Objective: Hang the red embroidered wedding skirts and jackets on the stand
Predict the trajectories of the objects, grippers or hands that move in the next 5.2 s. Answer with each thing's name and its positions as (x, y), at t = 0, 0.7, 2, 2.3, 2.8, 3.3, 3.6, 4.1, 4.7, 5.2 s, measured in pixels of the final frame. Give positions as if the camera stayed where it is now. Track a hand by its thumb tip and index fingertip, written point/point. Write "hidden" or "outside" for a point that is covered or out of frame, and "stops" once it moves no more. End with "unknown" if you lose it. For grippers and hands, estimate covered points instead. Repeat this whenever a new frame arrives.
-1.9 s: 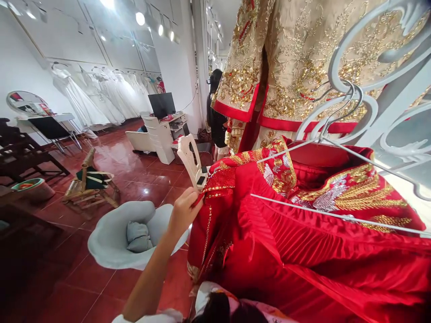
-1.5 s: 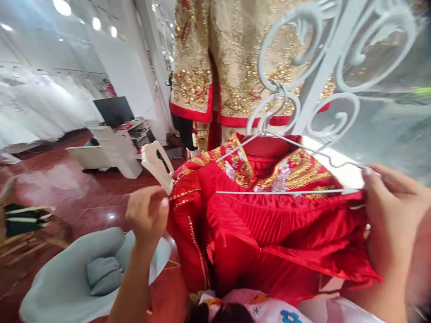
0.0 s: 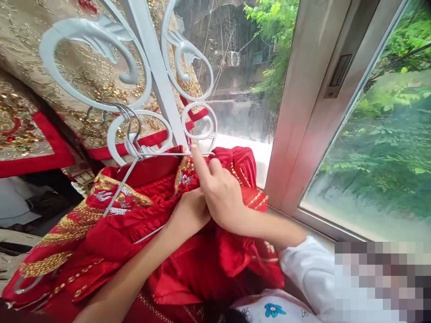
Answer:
red pleated embroidered skirt: (185, 242) (179, 245) (189, 257) (196, 253) (191, 272) (198, 247) (192, 260) outside hidden hidden
white wire hanger: (152, 184) (154, 184) (159, 189) (162, 189) (159, 186) (159, 200) (153, 197) (150, 198) (144, 206) (138, 199)
right hand: (208, 167)/(190, 144) (240, 185)/(243, 194) (227, 149)/(233, 158) (226, 115)/(231, 127) (209, 184)/(207, 180) (123, 191)/(113, 195) (108, 197)/(119, 198) (88, 201)/(94, 208) (76, 195)/(71, 202) unknown

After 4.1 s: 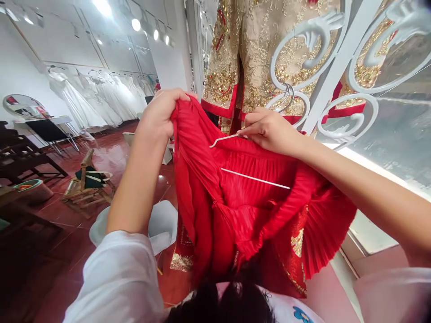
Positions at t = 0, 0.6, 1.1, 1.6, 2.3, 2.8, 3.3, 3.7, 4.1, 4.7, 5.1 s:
red pleated embroidered skirt: (249, 206) (187, 229) (196, 241) (213, 224) (207, 223) (156, 225) (217, 231) (217, 226) (199, 217) (232, 223) (233, 220)
white wire hanger: (263, 153) (254, 156) (255, 149) (255, 149) (251, 152) (243, 146) (258, 155) (257, 152) (258, 150) (258, 153) (259, 155)
left hand: (181, 105)/(199, 103) (213, 163)/(215, 145) (175, 171)/(178, 162) (195, 147)/(193, 144) (184, 144)/(184, 148) (165, 112)/(157, 125) (188, 168)/(193, 162) (192, 155)/(195, 157) (162, 120)/(166, 128) (190, 184)/(198, 181) (202, 191)/(193, 171)
right hand: (243, 134)/(239, 140) (237, 130)/(232, 133) (212, 168)/(205, 156) unknown

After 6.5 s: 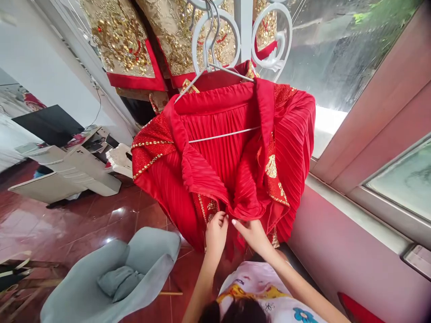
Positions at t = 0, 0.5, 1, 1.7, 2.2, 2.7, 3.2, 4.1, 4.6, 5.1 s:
red pleated embroidered skirt: (226, 166) (224, 164) (225, 157) (222, 159) (225, 163) (228, 166) (225, 173) stops
left hand: (227, 217)/(228, 215) (246, 216)/(244, 216) (246, 228)/(244, 225) (235, 225)/(236, 228) (217, 228)/(222, 225) (219, 223)/(223, 222) (219, 219)/(223, 219) (202, 188)/(209, 186) (210, 180)/(208, 184) (198, 211)/(204, 213)
right hand: (233, 221)/(235, 225) (241, 199)/(244, 210) (245, 209)/(257, 226) (236, 224)/(241, 234) (217, 208)/(216, 216) (212, 217)/(212, 226) (213, 204)/(211, 212) (214, 207)/(213, 217) (213, 209)/(211, 219) (219, 203)/(215, 214)

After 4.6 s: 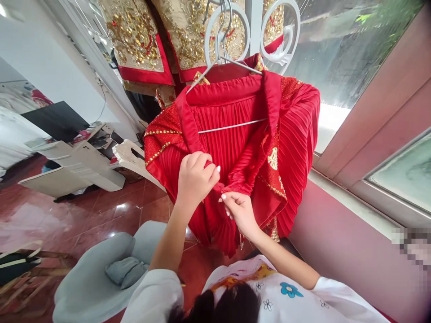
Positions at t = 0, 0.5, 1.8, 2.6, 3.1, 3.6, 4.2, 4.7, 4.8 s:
red pleated embroidered skirt: (236, 161) (233, 163) (230, 172) (232, 171) (232, 181) (228, 178) (231, 176) (230, 172) (230, 168)
left hand: (218, 167)/(215, 172) (206, 197)/(211, 201) (220, 199)/(218, 212) (227, 201)/(224, 215) (242, 193)/(243, 201) unknown
right hand: (221, 195)/(218, 205) (226, 189)/(222, 200) (250, 191)/(247, 178) (238, 184)/(241, 169) (218, 156)/(213, 155) (226, 164)/(226, 155) (214, 166)/(229, 159) (221, 188)/(218, 190) (224, 197)/(218, 198)

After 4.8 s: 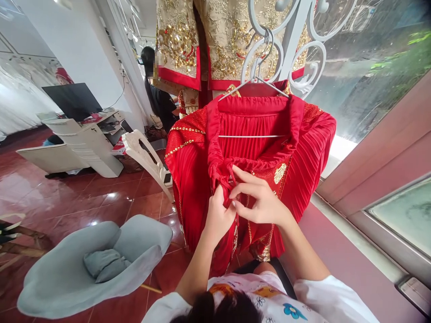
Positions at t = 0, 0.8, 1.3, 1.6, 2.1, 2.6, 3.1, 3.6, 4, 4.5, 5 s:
red pleated embroidered skirt: (246, 175) (246, 173) (247, 174) (247, 175) (241, 176) (243, 183) (246, 182) (244, 177) (244, 174) stops
left hand: (236, 199)/(234, 185) (237, 207)/(225, 177) (226, 206)/(219, 185) (219, 205)/(218, 190) (211, 199)/(215, 192) (219, 189)/(215, 184) (217, 184)/(215, 189) (216, 172)/(202, 168) (220, 174)/(219, 169) (223, 178)/(223, 170) (230, 184)/(224, 169)
right hand: (237, 200)/(232, 200) (233, 197)/(230, 197) (228, 179)/(229, 183) (228, 185)/(232, 190) (229, 184)/(228, 188) (248, 165)/(228, 165) (221, 159)/(210, 165) (222, 153)/(206, 159) (231, 162)/(224, 160) (228, 184)/(228, 191) (239, 167)/(237, 174)

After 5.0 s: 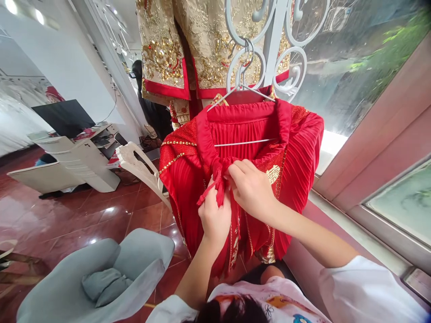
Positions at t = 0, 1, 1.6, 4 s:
left hand: (225, 192)/(218, 178) (184, 84)/(181, 91) (186, 118)/(186, 120) unknown
right hand: (233, 175)/(231, 182) (299, 78)/(298, 87) (299, 105)/(296, 111) (287, 107)/(289, 116)

